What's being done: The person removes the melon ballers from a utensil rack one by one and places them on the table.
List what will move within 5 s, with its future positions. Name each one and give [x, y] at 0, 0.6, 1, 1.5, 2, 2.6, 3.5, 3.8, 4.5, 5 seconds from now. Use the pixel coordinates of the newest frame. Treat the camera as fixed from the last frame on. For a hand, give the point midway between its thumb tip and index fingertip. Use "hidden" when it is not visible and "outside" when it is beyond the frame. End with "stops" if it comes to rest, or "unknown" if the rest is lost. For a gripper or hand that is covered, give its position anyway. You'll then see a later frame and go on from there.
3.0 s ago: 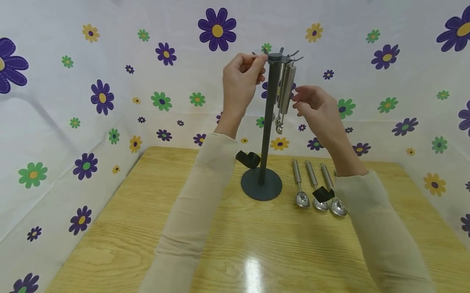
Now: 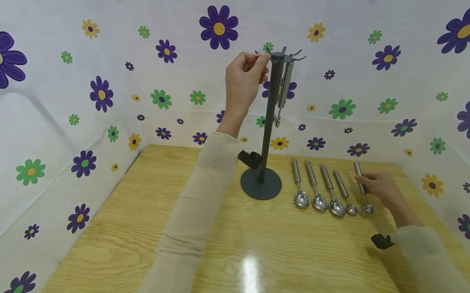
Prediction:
left hand: [266, 62] [266, 62] [266, 62] [266, 61] [266, 61] [266, 62] [265, 62] [265, 61] [270, 58] [276, 61]
right hand: [354, 175] [348, 180] [347, 183] [347, 184] [351, 180] [343, 162] [293, 89] [283, 86] [278, 92] [283, 92]

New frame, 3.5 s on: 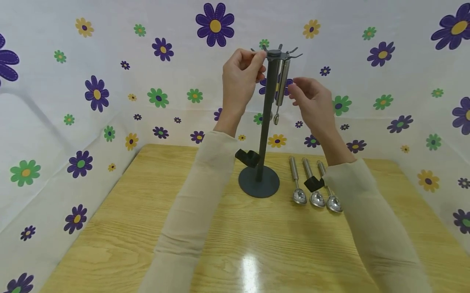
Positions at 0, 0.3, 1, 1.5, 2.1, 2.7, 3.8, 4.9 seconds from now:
steel melon baller with oval scoop: [281, 90] [280, 89] [280, 90] [286, 91] [291, 96] [293, 98] [323, 165] [372, 187]
left hand: [262, 59] [262, 59] [267, 55] [273, 58] [262, 54] [260, 57] stops
right hand: [289, 86] [280, 84] [275, 90] [280, 90] [285, 93] [286, 98] [315, 161] [362, 179]

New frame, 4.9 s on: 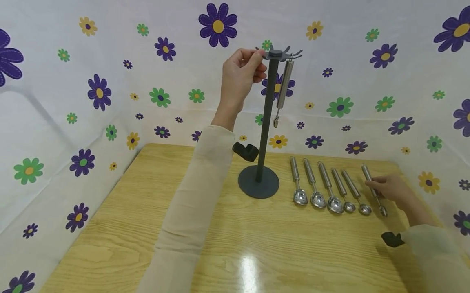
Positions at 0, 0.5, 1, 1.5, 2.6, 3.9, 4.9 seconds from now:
steel melon baller with tiny scoop: [283, 92] [283, 92] [283, 92] [283, 92] [283, 92] [318, 84] [345, 155]
right hand: [364, 181] [360, 181] [357, 182] [358, 182] [296, 112] [310, 85] [340, 149]

